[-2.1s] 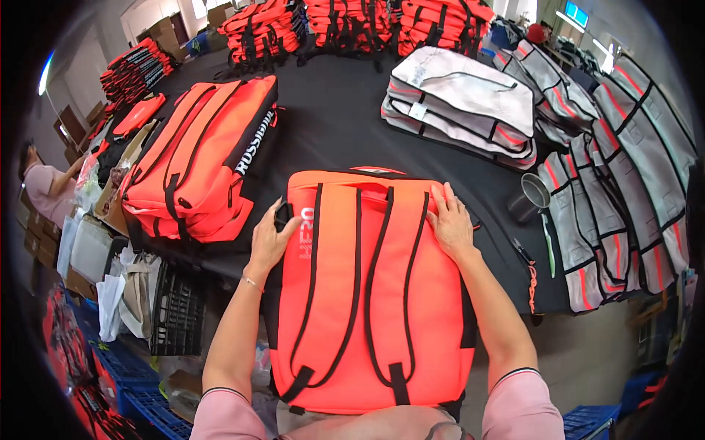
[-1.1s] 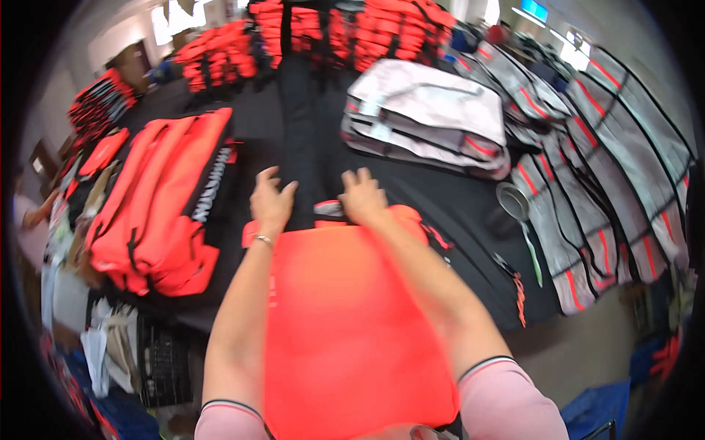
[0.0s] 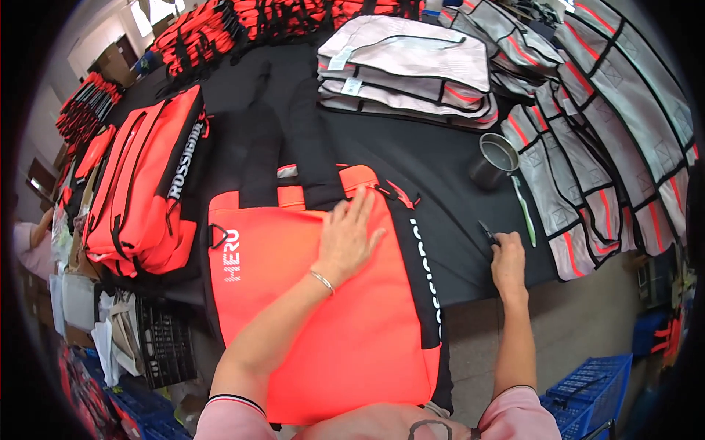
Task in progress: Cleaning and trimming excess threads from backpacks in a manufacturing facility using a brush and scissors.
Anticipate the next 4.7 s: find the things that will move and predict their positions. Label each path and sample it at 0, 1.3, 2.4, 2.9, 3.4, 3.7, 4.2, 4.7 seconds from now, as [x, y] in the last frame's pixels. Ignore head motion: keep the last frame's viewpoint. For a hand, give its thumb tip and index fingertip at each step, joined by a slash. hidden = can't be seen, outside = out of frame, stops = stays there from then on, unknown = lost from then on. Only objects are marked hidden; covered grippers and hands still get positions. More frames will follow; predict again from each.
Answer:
thread snips with orange cord: [490, 234] [371, 165] [347, 188] [356, 170] [342, 167] [324, 194] stops
left hand: [379, 230]/[367, 193] [335, 201]/[333, 197] [329, 205]/[323, 194] [331, 205]/[326, 193] [364, 248]/[348, 218] [366, 249]/[349, 221] [370, 249]/[352, 222] [372, 247]/[353, 221]
right hand: [496, 245]/[498, 235] [358, 184]/[370, 171] [351, 194]/[359, 182] [360, 173]/[370, 173] [335, 191]/[348, 161] [328, 197]/[334, 176] [328, 205]/[336, 192] [329, 203]/[335, 192]

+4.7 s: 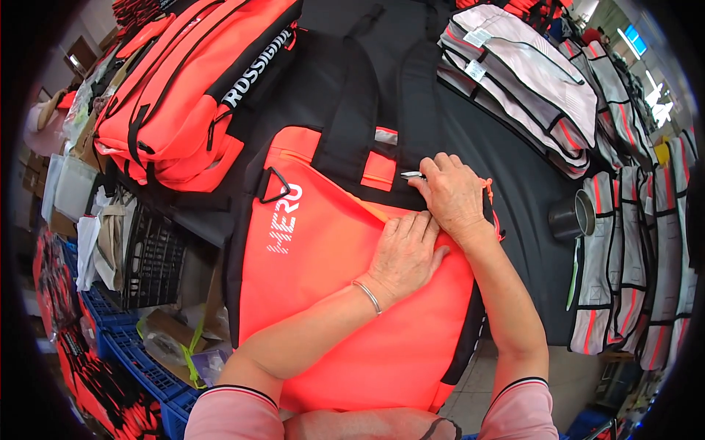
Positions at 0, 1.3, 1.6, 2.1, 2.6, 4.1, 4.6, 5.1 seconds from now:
thread snips with orange cord: [416, 175] [423, 175] [416, 176] [415, 177] [432, 168] [409, 178] [430, 182] [401, 191]
left hand: [442, 250]/[437, 215] [442, 248]/[437, 213] [442, 248]/[436, 215] [441, 248]/[435, 214] [393, 178]/[393, 167] [386, 188]/[380, 184] [385, 184]/[380, 183] [381, 185]/[375, 184]
right hand: [414, 182]/[428, 174] [421, 181]/[435, 176] [415, 182]/[430, 177] [414, 182]/[428, 175] [425, 171]/[440, 170] [411, 182]/[425, 181] [427, 187]/[442, 183] [401, 196]/[417, 190]

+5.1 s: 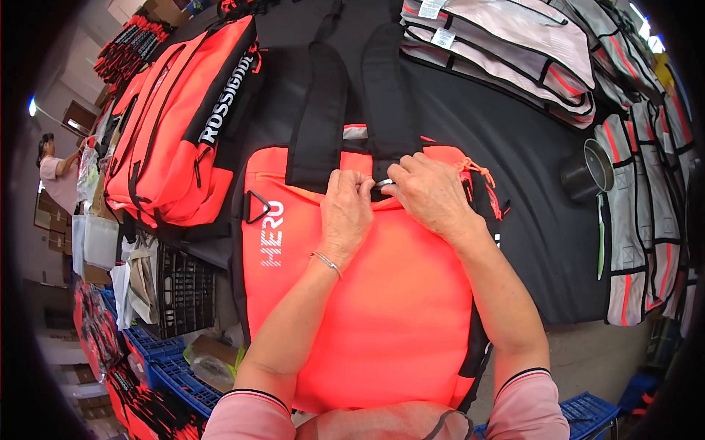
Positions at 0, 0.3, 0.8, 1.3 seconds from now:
thread snips with orange cord: [387, 184] [385, 184] [480, 121] [451, 137]
left hand: [368, 181]/[361, 182] [369, 181]/[362, 181] [399, 239]/[394, 236] [428, 228]/[428, 192]
right hand: [389, 189]/[403, 179] [388, 188]/[402, 180] [461, 116]/[462, 125] [431, 142]/[443, 146]

